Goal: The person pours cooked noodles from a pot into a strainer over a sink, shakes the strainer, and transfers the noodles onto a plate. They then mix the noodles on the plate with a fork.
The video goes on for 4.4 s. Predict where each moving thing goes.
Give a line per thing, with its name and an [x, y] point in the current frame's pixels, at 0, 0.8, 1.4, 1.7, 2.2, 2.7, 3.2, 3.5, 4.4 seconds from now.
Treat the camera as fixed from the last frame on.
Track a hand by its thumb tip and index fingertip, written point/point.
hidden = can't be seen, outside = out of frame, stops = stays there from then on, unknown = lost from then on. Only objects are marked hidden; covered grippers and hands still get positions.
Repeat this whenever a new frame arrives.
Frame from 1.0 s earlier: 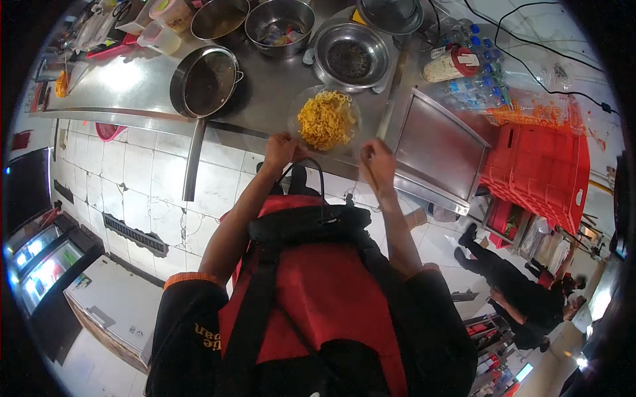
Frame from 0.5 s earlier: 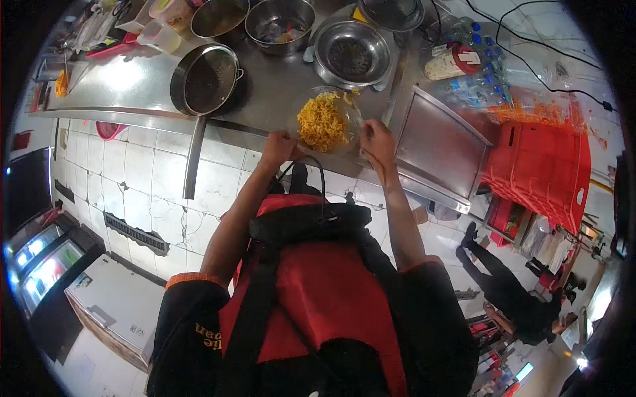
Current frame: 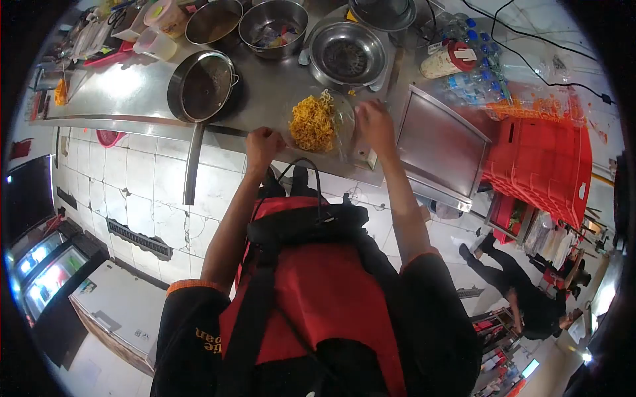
metal fork: [339, 142] [339, 142] [339, 142] [339, 142] [340, 132] [343, 121] [333, 136] [348, 140] [338, 128]
left hand: [276, 134]/[278, 136] [224, 246]/[229, 249] [233, 243]/[234, 244] [236, 242]/[237, 244] [234, 240]/[235, 241] [225, 223]/[228, 224] [235, 244]/[235, 244] stops
right hand: [359, 111]/[359, 105] [359, 107]/[358, 102] [364, 112]/[363, 106] [341, 114]/[339, 107] [346, 141]/[350, 137] [356, 125]/[354, 119] [343, 140]/[344, 139] [358, 142]/[357, 142] [349, 134]/[350, 134]

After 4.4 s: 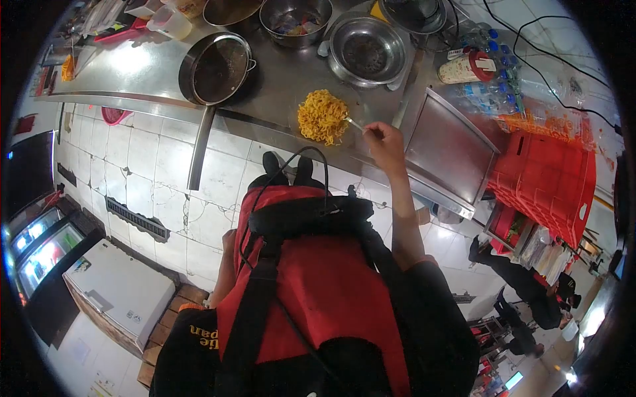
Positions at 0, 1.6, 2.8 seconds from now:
right hand: [365, 131]/[365, 131] [383, 123]/[385, 122] [377, 136]/[377, 134]

